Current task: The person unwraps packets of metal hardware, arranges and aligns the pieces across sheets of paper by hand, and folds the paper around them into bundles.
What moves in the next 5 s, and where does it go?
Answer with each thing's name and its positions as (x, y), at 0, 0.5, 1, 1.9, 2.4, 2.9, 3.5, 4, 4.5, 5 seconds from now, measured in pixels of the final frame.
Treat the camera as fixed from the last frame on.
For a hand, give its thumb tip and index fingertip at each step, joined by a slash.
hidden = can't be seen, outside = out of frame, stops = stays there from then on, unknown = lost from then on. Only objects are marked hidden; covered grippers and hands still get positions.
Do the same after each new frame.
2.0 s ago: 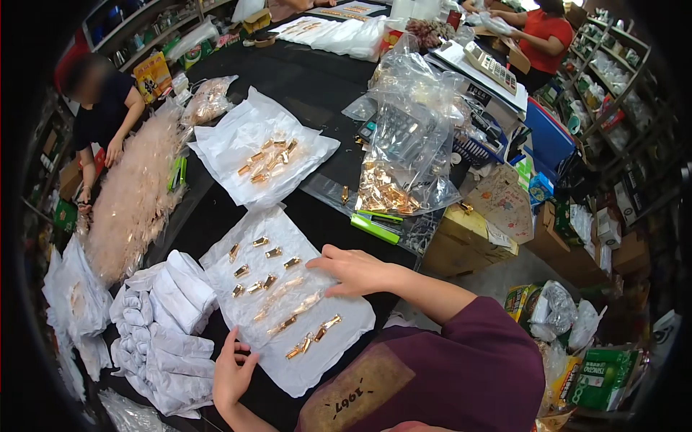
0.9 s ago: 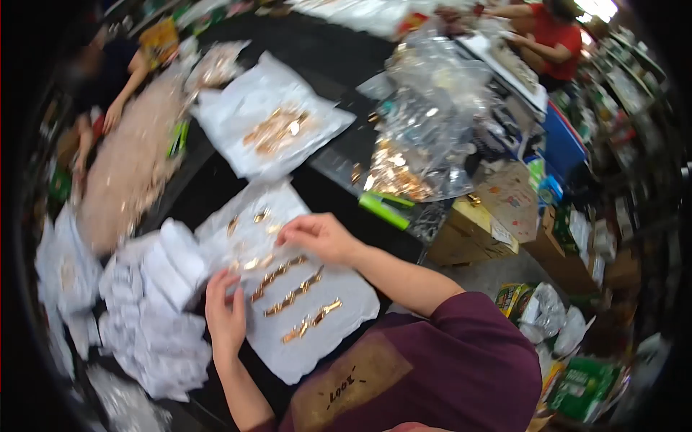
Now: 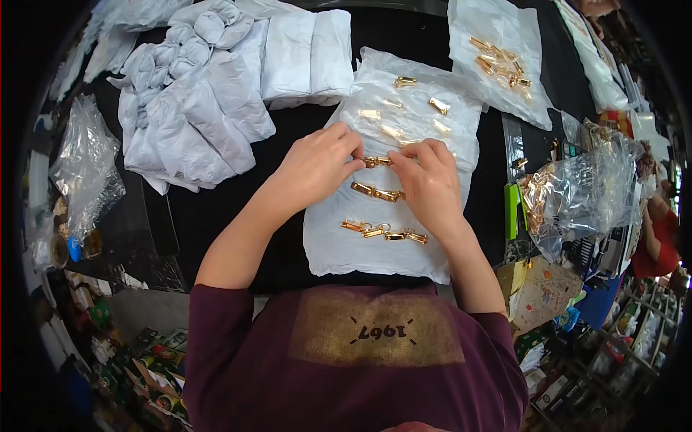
gold metal clasp: (376, 161) (387, 172) stops
gold metal clasp: hidden hidden (427, 201) (424, 199) (432, 216) stops
gold metal clasp: hidden hidden hidden (407, 198) (407, 198) (410, 209) stops
gold metal clasp: (416, 238) (416, 238) (416, 238) (416, 238) (416, 238) (415, 239) (413, 242) (422, 242) (426, 252) (424, 250)
left hand: (356, 165)/(353, 153) (355, 161)/(353, 154) (405, 166)/(406, 160) (350, 168)/(358, 156) (358, 197)/(358, 191) (382, 199)/(382, 195) (346, 220)/(350, 209) (344, 239)/(342, 230) (370, 241)/(372, 236) (360, 222)/(353, 213)
right hand: (401, 170)/(393, 159) (426, 182)/(422, 174) (439, 180)/(442, 170) (433, 210)/(435, 199) (433, 220)/(435, 209) (420, 220)/(419, 209) (425, 249)/(425, 241) (423, 252)/(425, 243) (420, 255)/(422, 247) (407, 256)/(408, 247)

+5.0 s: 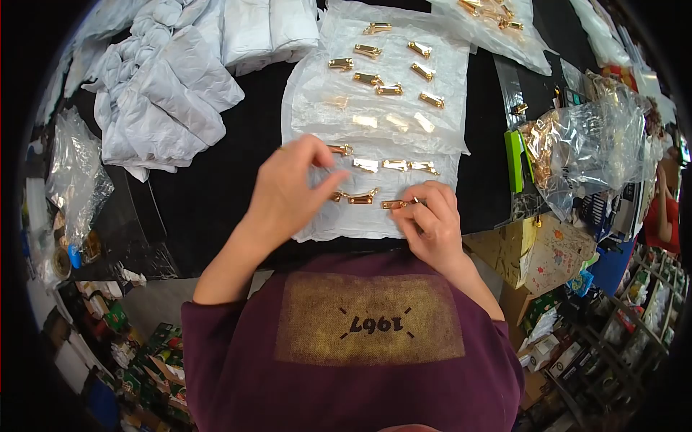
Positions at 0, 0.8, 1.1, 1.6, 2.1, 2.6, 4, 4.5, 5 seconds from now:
white tissue sheet with rows of gold clasps: (371, 158) (371, 158) (371, 158) (371, 158) (371, 158) (371, 158) (374, 141) (447, 46) outside
thin tissue sheet with scattered gold clasps: (385, 73) (385, 73) (392, 74) (404, 84) (380, 132) (380, 132) (390, 121) (450, 19) outside
left hand: (339, 178)/(330, 168) (315, 89)/(316, 78) (340, 67)/(350, 29) (322, 84)/(333, 24) (283, 149)/(283, 102) (371, 171)/(372, 155) (320, 164)/(318, 89) (385, 42)/outside outside
right hand: (398, 214)/(398, 203) (465, 103)/(454, 100) (454, 79)/(453, 54) (479, 92)/(483, 51) (466, 170)/(471, 139) (429, 163)/(428, 150) (444, 156)/(462, 115) (525, 71)/(536, 27) (540, 30)/(534, 11)

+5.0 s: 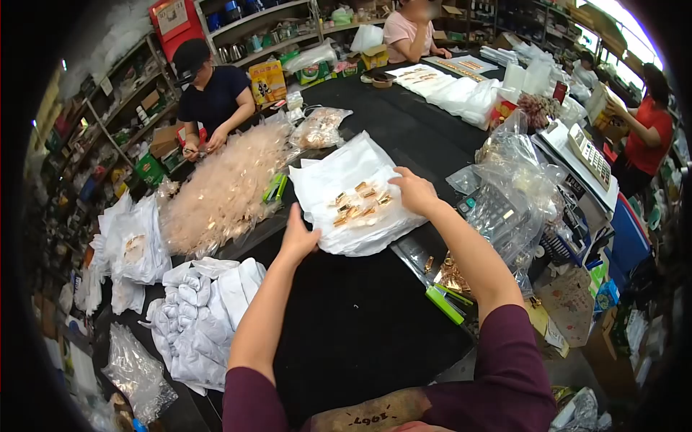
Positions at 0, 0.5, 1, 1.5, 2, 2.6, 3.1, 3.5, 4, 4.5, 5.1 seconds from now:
white tissue packet of gold clasps: (252, 278) (264, 297) (299, 296) (348, 312) (343, 326) (351, 309) (346, 296) (335, 297) (348, 290) (349, 285) (342, 290)
left hand: (323, 231)/(299, 206) (269, 286)/(254, 254) (296, 318)/(287, 285) (311, 315)/(299, 295) (332, 352)/(320, 322) (330, 354)/(311, 322) (312, 331)/(319, 307) (295, 333)/(295, 307) (335, 299)/(331, 278) (332, 320)/(334, 307) (336, 323)/(329, 306)
right hand: (403, 189)/(391, 178) (382, 286)/(374, 277) (354, 337)/(344, 319) (360, 313)/(360, 300) (363, 329)/(357, 303) (361, 290)/(371, 293) (372, 328)/(361, 313) (379, 318)/(373, 304) (367, 310)/(357, 291) (364, 315)/(358, 304) (367, 320)/(359, 301)

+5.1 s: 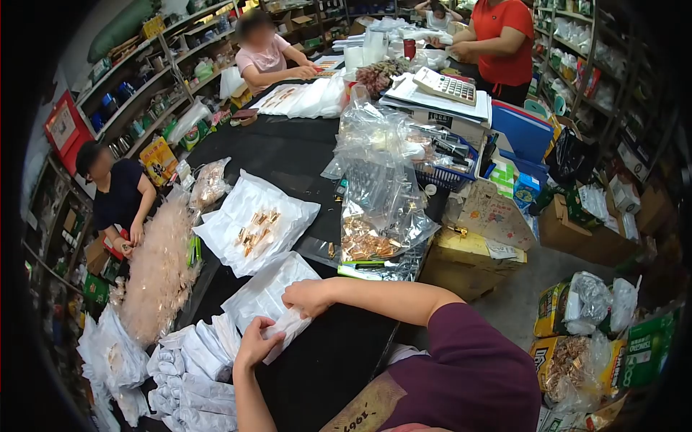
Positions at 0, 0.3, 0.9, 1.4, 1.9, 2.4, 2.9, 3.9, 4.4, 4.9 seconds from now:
white tissue packet of gold clasps: (272, 305) (275, 304) (279, 304) (286, 311) (289, 320) stops
left hand: (283, 334)/(272, 323) (284, 335)/(269, 326) (292, 358)/(278, 347) (305, 369)/(287, 351) (314, 388)/(310, 373) (316, 381)/(319, 368) (323, 380)/(322, 372) (327, 381)/(324, 381) stops
right hand: (305, 319)/(291, 307) (307, 319)/(295, 305) (329, 328)/(317, 320) (333, 341)/(312, 324) (349, 351)/(345, 343) (355, 348)/(344, 342) (357, 342)/(355, 336) (357, 346)/(363, 342) stops

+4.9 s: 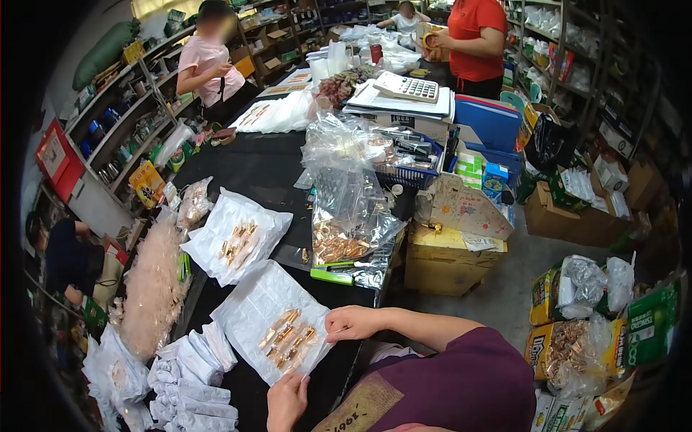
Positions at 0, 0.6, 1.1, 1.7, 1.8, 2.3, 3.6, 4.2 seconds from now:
white tissue packet of gold clasps: (274, 322) (273, 322) (276, 323) (286, 330) stops
left hand: (306, 378)/(305, 379) (306, 379)/(304, 380) (305, 380)/(304, 381) (298, 397)/(295, 385) (300, 400)/(298, 390) (267, 366)/(263, 360) (280, 371)/(275, 368) (271, 372)/(267, 365)
right hand: (330, 342)/(338, 339) (330, 341)/(337, 340) (327, 336)/(335, 336) (336, 331)/(340, 334) (340, 330)/(343, 335) (305, 328)/(302, 327) (304, 341)/(293, 337) (304, 344)/(296, 341)

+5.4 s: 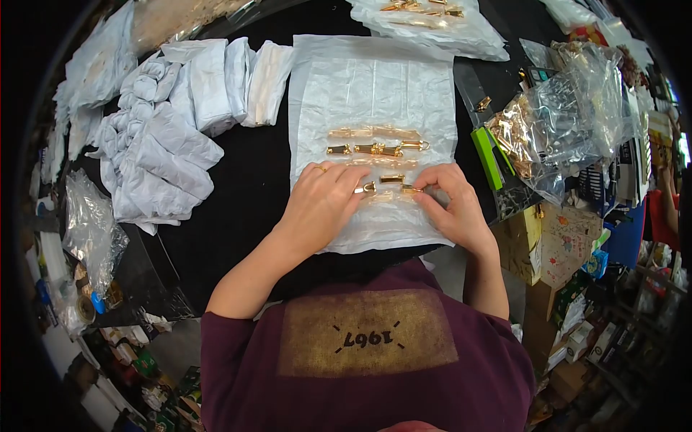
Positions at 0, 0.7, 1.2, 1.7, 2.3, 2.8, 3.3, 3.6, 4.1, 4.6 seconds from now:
left hand: (361, 193)/(365, 178) (375, 194)/(382, 185) (388, 157)/(394, 147) (385, 158)/(388, 150) (389, 156)/(390, 148) (319, 123)/(319, 114) (328, 158)/(329, 149) (324, 152)/(320, 144) (315, 190)/(314, 180) (321, 192)/(321, 176)
right hand: (420, 197)/(417, 182) (427, 175)/(423, 162) (428, 155)/(424, 140) (423, 168)/(420, 146) (423, 162)/(423, 147) (419, 149)/(417, 139) (370, 155)/(370, 146) (371, 160)/(370, 151) (364, 192)/(359, 180) (377, 183)/(374, 170)

